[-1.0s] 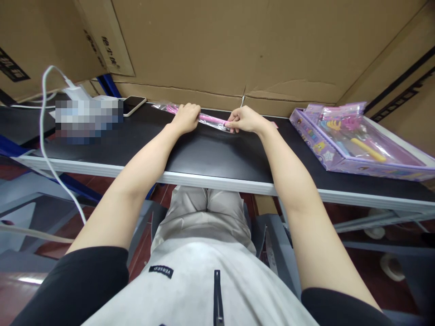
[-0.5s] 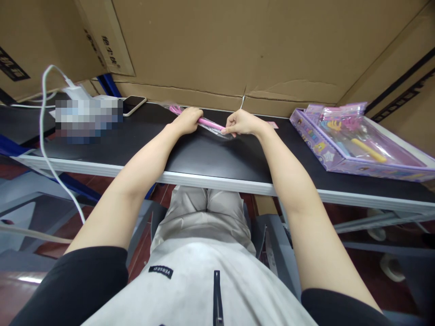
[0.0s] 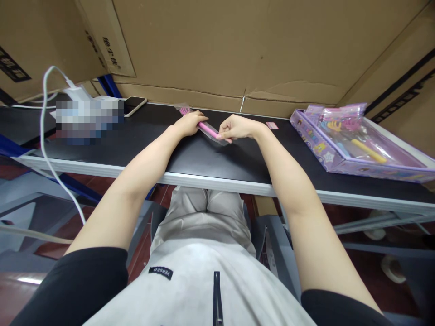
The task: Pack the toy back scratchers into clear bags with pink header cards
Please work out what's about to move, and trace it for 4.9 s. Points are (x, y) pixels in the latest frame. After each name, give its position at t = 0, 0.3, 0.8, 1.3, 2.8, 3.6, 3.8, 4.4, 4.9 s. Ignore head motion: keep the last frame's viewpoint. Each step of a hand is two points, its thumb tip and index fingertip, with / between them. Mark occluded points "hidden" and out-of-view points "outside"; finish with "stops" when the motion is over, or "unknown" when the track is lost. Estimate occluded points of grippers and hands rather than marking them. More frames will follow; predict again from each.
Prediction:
pink back scratcher in clear bag: (202, 125) (206, 127) (213, 129) (214, 129) (200, 130) (187, 127) (184, 127) (180, 125) (181, 125)
small pink header card: (272, 126) (272, 126) (272, 126) (272, 126) (270, 126) (263, 125) (261, 124) (243, 121) (231, 121)
left hand: (198, 126)/(209, 120) (205, 128)/(216, 122) (212, 129)/(223, 115) (209, 128)/(217, 119) (203, 128)/(204, 130) (187, 129)/(195, 126) (190, 125)/(194, 121) (209, 126)/(212, 127) (209, 129)/(219, 129)
right hand: (213, 143)/(223, 141) (209, 129)/(225, 130) (202, 122)/(215, 131) (210, 128)/(211, 128) (266, 126)/(273, 126) unknown

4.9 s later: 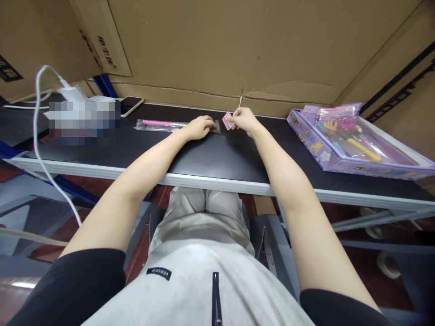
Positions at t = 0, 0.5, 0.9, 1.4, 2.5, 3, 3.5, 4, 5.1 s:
left hand: (206, 129)/(216, 129) (208, 131)/(222, 130) (207, 132)/(221, 131) (216, 138)/(218, 127) (218, 134)/(216, 119) stops
right hand: (221, 121)/(230, 117) (222, 121)/(230, 113) (222, 127)/(225, 121) (222, 129)/(224, 127) (223, 122)/(222, 118) (221, 122)/(223, 116) (222, 119)/(224, 116) (220, 122)/(223, 118) (220, 126)/(219, 122)

